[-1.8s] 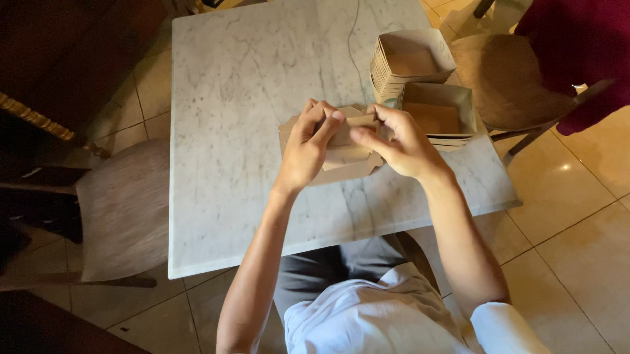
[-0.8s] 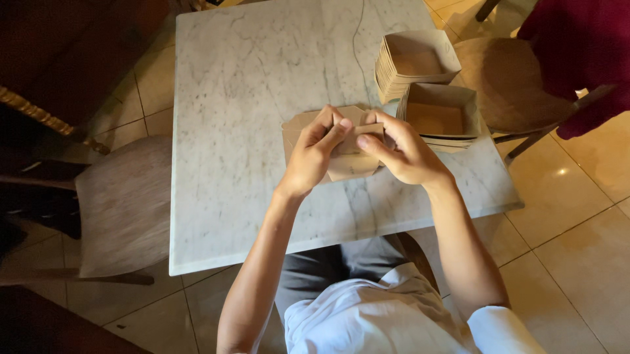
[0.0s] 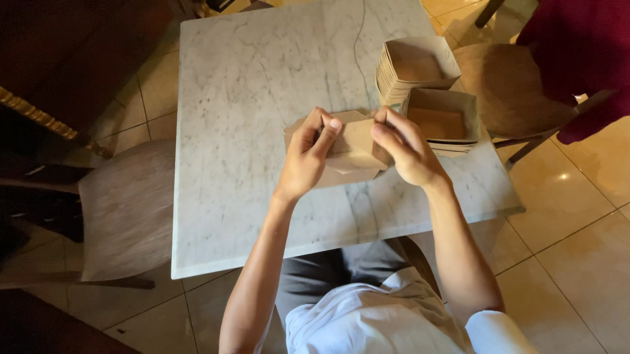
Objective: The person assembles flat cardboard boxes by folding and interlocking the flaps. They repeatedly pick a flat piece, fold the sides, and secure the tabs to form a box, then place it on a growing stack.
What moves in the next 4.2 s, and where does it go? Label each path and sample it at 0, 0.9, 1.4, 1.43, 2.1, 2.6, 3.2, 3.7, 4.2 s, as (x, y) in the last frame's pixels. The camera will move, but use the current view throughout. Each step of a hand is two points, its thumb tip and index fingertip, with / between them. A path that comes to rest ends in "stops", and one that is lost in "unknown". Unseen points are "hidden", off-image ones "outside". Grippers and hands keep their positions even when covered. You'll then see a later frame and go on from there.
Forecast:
brown cardboard tray: (352, 146) (350, 124) (373, 132) (373, 134) (370, 127) (364, 135) (361, 144) (360, 146) (363, 138)
left hand: (336, 122)/(333, 141) (303, 128)/(309, 130) (351, 137)/(351, 116) (350, 135)/(349, 120) (334, 127)/(334, 128) (349, 132)/(339, 123) (355, 144)/(346, 119) (355, 143)/(345, 122) (350, 136)/(345, 120)
right hand: (374, 129)/(375, 139) (396, 139)/(394, 88) (376, 157)/(385, 131) (374, 160)/(386, 131) (381, 119)/(381, 130) (368, 125)/(366, 135) (365, 123)/(360, 136) (366, 127)/(366, 139) (364, 145)/(364, 143)

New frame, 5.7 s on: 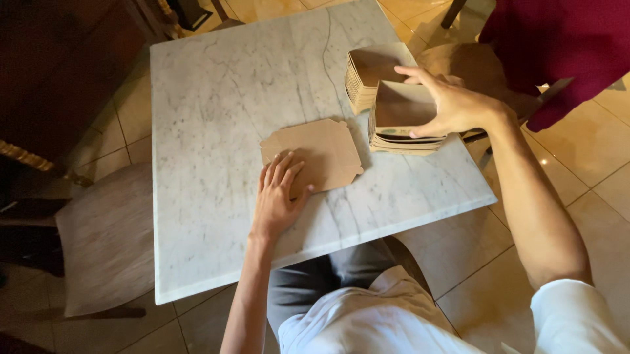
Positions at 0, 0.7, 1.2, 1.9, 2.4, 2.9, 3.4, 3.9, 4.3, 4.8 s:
left hand: (310, 187)/(302, 163) (314, 188)/(304, 165) (313, 187)/(303, 165) (312, 188)/(301, 165) (309, 200)/(306, 177) (292, 172)/(288, 163) (290, 182)/(294, 168) (293, 181)/(295, 170) (290, 180)/(291, 165) (298, 192)/(300, 188)
right hand: (414, 137)/(397, 69) (420, 139)/(398, 85) (385, 121)/(398, 81) (363, 109)/(405, 88) (331, 193)/(320, 161) (325, 166)/(325, 164) (278, 206)/(283, 170) (325, 197)/(335, 165) (347, 183)/(358, 155) (301, 199)/(306, 204)

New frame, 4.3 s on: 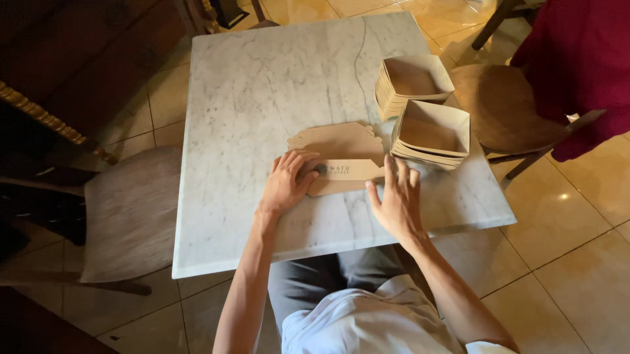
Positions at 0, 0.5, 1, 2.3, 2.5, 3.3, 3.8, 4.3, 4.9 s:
left hand: (316, 175)/(319, 160) (322, 187)/(325, 183) (307, 185)/(310, 182) (323, 183)/(329, 173) (326, 183)/(330, 175) (329, 187)/(346, 177) (326, 174)/(327, 166) (324, 176)/(316, 153) (333, 184)/(325, 157)
right hand: (371, 184)/(386, 158) (324, 194)/(330, 199) (344, 186)/(344, 182) (362, 190)/(360, 161) (363, 176)/(364, 176) (364, 183)/(363, 178) (355, 190)/(360, 178) (331, 191)/(336, 169) (340, 179)/(346, 142)

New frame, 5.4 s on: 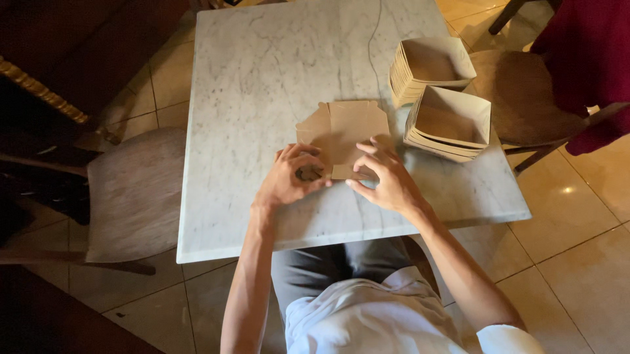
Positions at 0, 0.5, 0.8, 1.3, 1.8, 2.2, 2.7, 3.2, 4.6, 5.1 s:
flat die-cut cardboard box blank: (352, 140) (352, 139) (350, 138) (349, 138) (340, 138) stops
left hand: (331, 185)/(323, 169) (322, 151)/(311, 154) (316, 155)/(310, 147) (315, 164)/(311, 145) (308, 167)/(309, 142) (356, 169)/(367, 146) (359, 167)/(364, 155) (358, 169)/(363, 159) (359, 166)/(364, 158) (358, 165)/(363, 151)
right hand: (351, 184)/(356, 171) (351, 178)/(343, 169) (348, 177)/(331, 169) (339, 179)/(325, 171) (359, 169)/(350, 149) (376, 182)/(378, 167) (372, 148)/(378, 151) (372, 151)/(382, 148) (379, 179)/(372, 161) (389, 171)/(386, 152)

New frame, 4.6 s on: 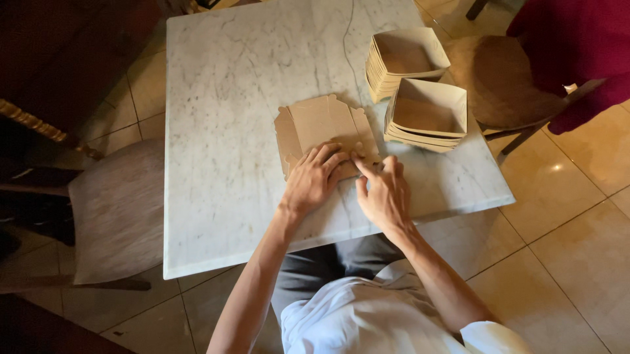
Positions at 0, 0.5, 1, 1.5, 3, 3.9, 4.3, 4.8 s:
left hand: (342, 167)/(347, 159) (341, 166)/(346, 151) (343, 170)/(348, 158) (343, 170)/(347, 167) (314, 184)/(308, 176) (306, 170)/(305, 158) (308, 170)/(306, 159) (308, 170)/(305, 150)
right hand: (364, 179)/(356, 161) (373, 169)/(369, 151) (360, 153)/(364, 149) (362, 152)/(367, 146) (347, 170)/(346, 163) (306, 187)/(307, 164) (355, 171)/(350, 153) (358, 161)/(370, 149)

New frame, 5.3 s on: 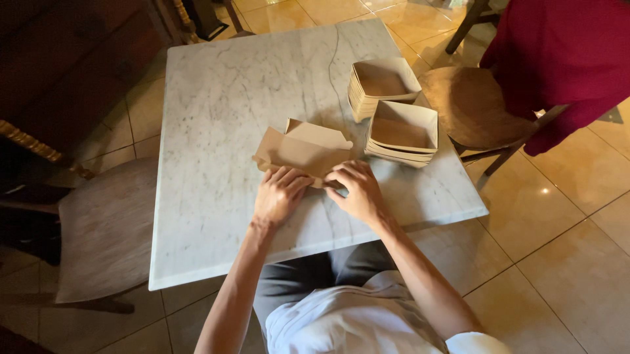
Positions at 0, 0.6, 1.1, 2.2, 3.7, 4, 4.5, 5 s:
flat die-cut cardboard box blank: (305, 158) (305, 153) (321, 157) (315, 160) (315, 153) (314, 154) (316, 155) (282, 161)
left hand: (307, 183)/(310, 185) (305, 180)/(308, 184) (301, 181)/(303, 182) (304, 186)/(301, 173) (300, 188)/(311, 182) (301, 189)/(309, 183) (301, 190)/(309, 185) (303, 190)/(300, 189)
right hand: (327, 187)/(327, 180) (334, 192)/(329, 171) (321, 189)/(317, 188) (323, 177)/(318, 165) (329, 185)/(321, 171) (320, 194)/(317, 177) (354, 194)/(340, 175) (346, 190)/(338, 178)

